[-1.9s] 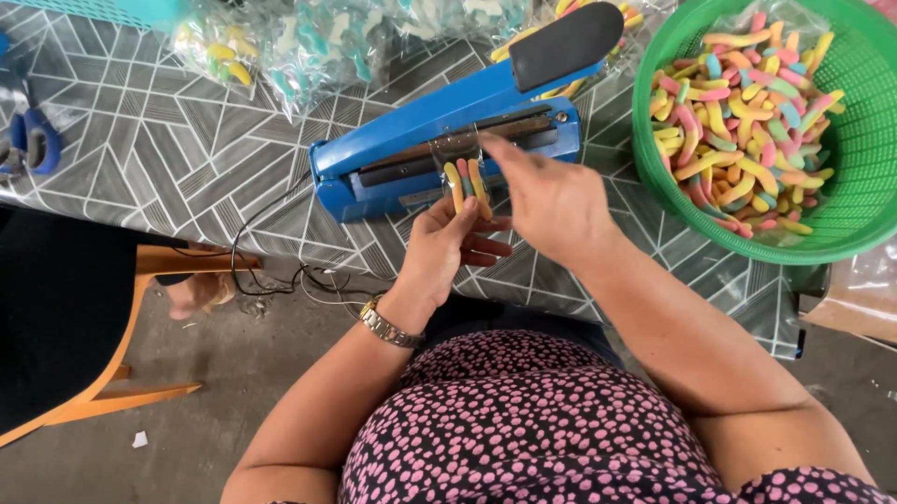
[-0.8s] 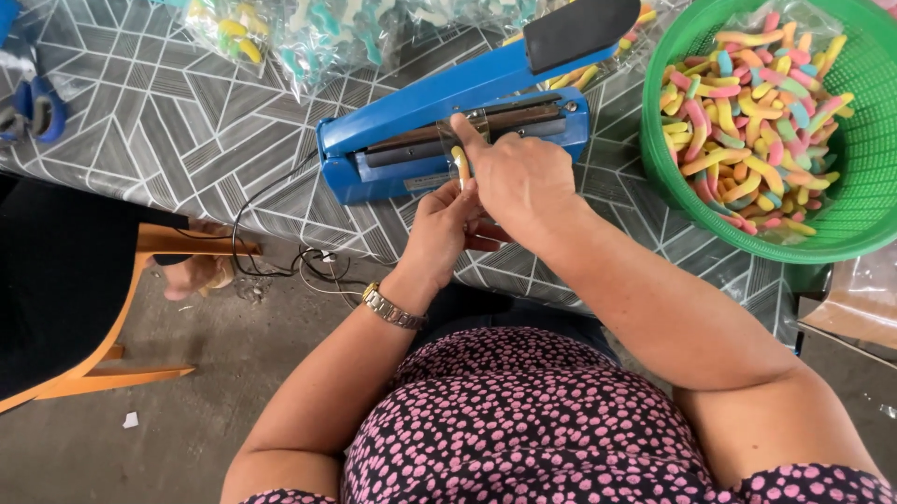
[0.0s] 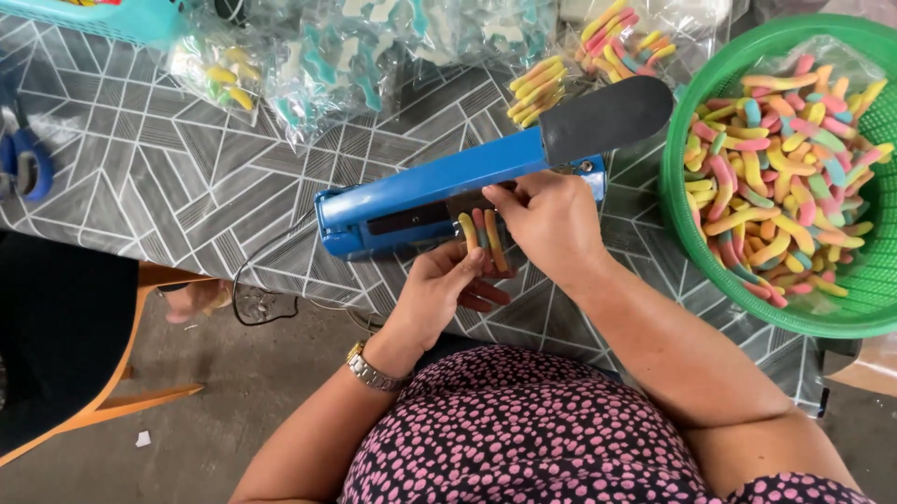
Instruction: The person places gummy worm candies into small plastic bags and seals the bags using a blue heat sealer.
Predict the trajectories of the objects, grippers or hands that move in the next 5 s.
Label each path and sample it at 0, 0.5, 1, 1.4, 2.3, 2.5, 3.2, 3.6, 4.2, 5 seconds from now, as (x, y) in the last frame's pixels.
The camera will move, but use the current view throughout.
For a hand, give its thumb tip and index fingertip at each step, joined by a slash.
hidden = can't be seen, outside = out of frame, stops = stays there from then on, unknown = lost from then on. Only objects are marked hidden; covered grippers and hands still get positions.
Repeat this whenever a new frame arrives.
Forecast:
small clear bag of gummy worms: (482, 232) (482, 237) (519, 272) (536, 278) (547, 267) (577, 275) (585, 66) stops
left hand: (485, 243)/(496, 265) (485, 240)/(493, 261) (540, 266)/(542, 250) (579, 246)/(586, 234) (595, 310)/(561, 319) (582, 350)/(575, 339) (526, 324)/(544, 329) (558, 353)/(533, 363) (534, 345)/(544, 341) (535, 331)/(542, 328)
right hand: (495, 188)/(520, 219) (495, 198)/(487, 199) (565, 236)/(591, 197) (591, 250)/(624, 201) (571, 283)/(574, 253) (612, 285)/(610, 272) outside outside outside outside

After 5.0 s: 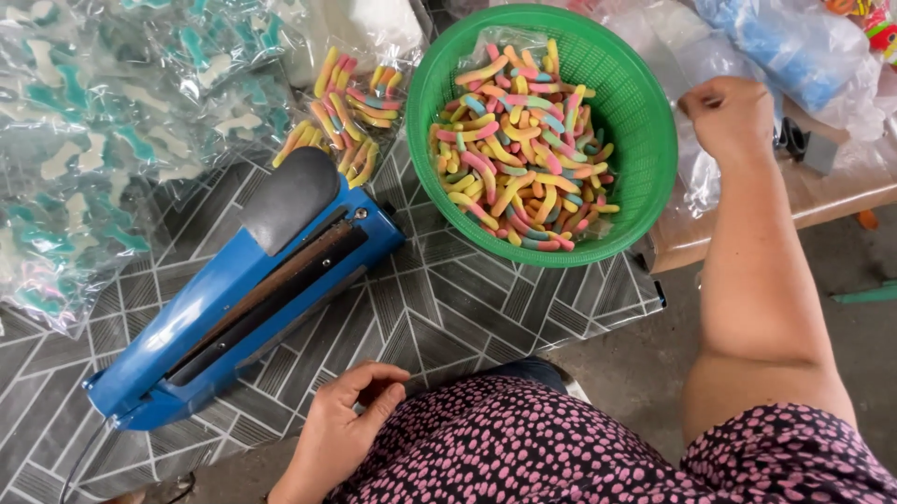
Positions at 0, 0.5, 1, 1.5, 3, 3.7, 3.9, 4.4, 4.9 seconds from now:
long clear plastic bag: hidden hidden hidden (426, 346) (411, 332) (411, 339) (413, 336) (411, 328) (401, 348)
pair of orange and pink gummy worms: hidden hidden hidden hidden hidden hidden hidden (463, 250) (395, 299)
left hand: (403, 387)/(411, 378) (394, 395)/(404, 389) (422, 397)/(418, 368) (401, 385)/(403, 381) (381, 351)/(396, 333) (381, 357)/(396, 340) (384, 356)/(400, 339) (383, 338)/(401, 355) (383, 344)/(398, 323)

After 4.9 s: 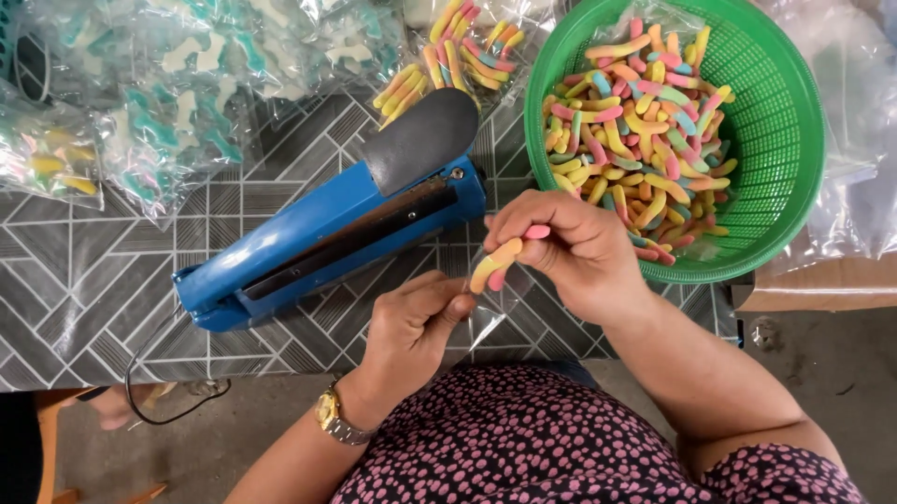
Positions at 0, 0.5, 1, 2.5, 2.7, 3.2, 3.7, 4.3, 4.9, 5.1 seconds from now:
long clear plastic bag: (484, 308) (461, 293) (452, 295) (459, 289) (466, 305) (468, 300) (476, 295) (470, 299) (464, 312) (468, 336)
pair of orange and pink gummy worms: (503, 258) (476, 269) (474, 264) (472, 293) (474, 300) (476, 303) (485, 297) (481, 316) (477, 333) (476, 338)
green and pink gummy worm: hidden hidden hidden (538, 253) (514, 262) (519, 274) (483, 284) hidden hidden hidden
left hand: (468, 299)/(484, 283) (470, 299)/(473, 267) (470, 289)/(475, 262) (457, 297)/(447, 279) (456, 310)/(451, 286) (473, 331)/(459, 277) (484, 319)/(472, 278) (474, 318)/(471, 296) (490, 330)/(465, 288) (498, 351)/(466, 286)
right hand: (522, 245)/(504, 235) (487, 266)/(487, 243) (495, 271)/(484, 232) (580, 249)/(577, 242) (551, 264)/(547, 251) (552, 280)/(549, 265) (508, 283)/(504, 265) (492, 283)/(485, 286) (466, 321)/(468, 307) (462, 329)/(471, 324)

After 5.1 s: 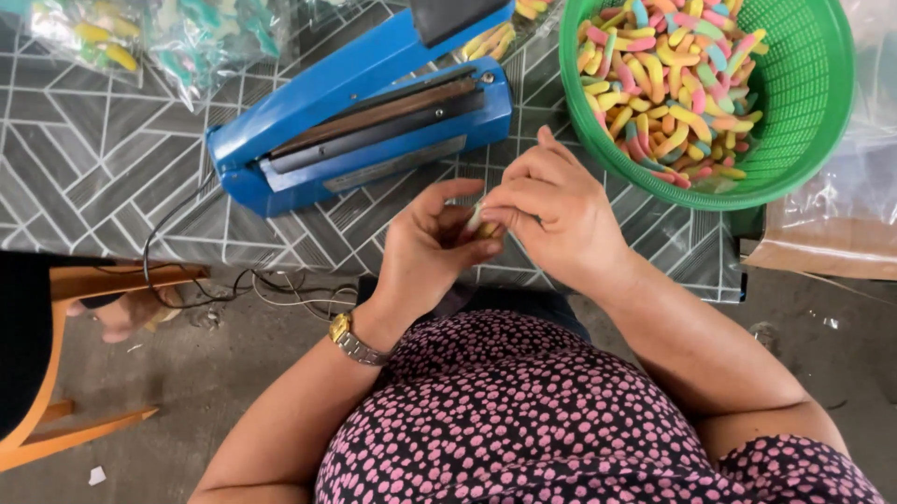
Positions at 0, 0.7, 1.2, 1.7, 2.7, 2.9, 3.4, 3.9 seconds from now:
long clear plastic bag: (482, 225) (470, 236) (486, 200) (454, 172) (468, 187) (472, 175) (450, 181) (364, 137)
pair of orange and pink gummy worms: (489, 228) (476, 238) (492, 195) (452, 197) (470, 205) (471, 206) (457, 210) (367, 145)
green and pink gummy worm: hidden (461, 236) (475, 204) (431, 198) (452, 202) (454, 201) (439, 205) (355, 150)
left hand: (508, 249)/(485, 186) (484, 268)/(469, 254) (483, 237)/(486, 213) (459, 219)/(462, 196) (472, 232)/(466, 217) (477, 235)/(465, 224) (465, 231)/(444, 239) (386, 165)/(386, 183)
right hand: (479, 207)/(488, 204) (478, 218)/(492, 216) (523, 143)/(535, 165) (520, 85)/(521, 41) (469, 170)/(473, 168) (461, 174)/(469, 166) (442, 181)/(456, 133) (388, 196)/(373, 141)

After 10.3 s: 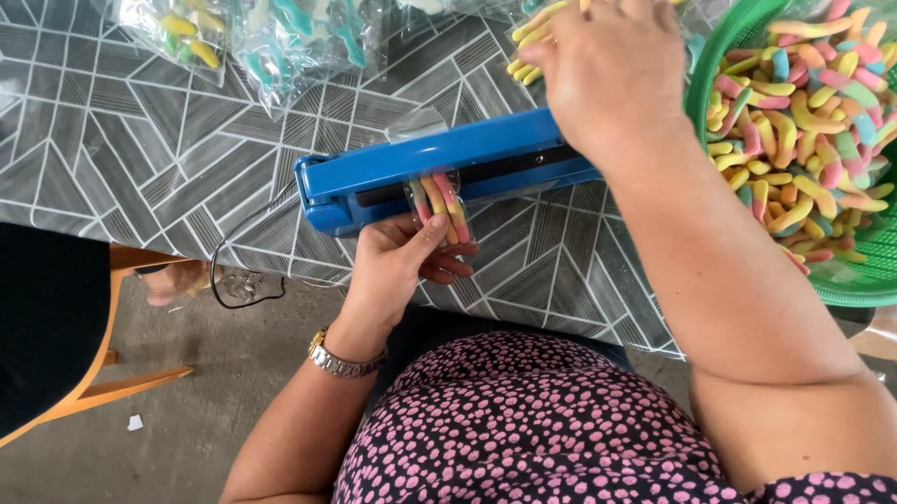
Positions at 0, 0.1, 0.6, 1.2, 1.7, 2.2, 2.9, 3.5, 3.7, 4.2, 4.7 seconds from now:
long clear plastic bag: (439, 203) (439, 205) (437, 201) (438, 199) (438, 200) (439, 203) (437, 200) (436, 202) (431, 201) (431, 184) (434, 202)
pair of orange and pink gummy worms: (446, 206) (444, 208) (444, 205) (445, 204) (447, 205) (446, 208) (444, 205) (444, 207) (437, 205) (436, 181) (443, 206)
right hand: (519, 44)/(563, 35) (527, 47)/(552, 29) (528, 54)/(548, 51) (526, 55)/(539, 54) (525, 55)/(534, 57) (534, 27)/(555, 32) (591, 177)/(577, 173) (482, 197)/(447, 163) (465, 210)/(437, 175) (426, 215)/(420, 193) (503, 182)/(486, 164)

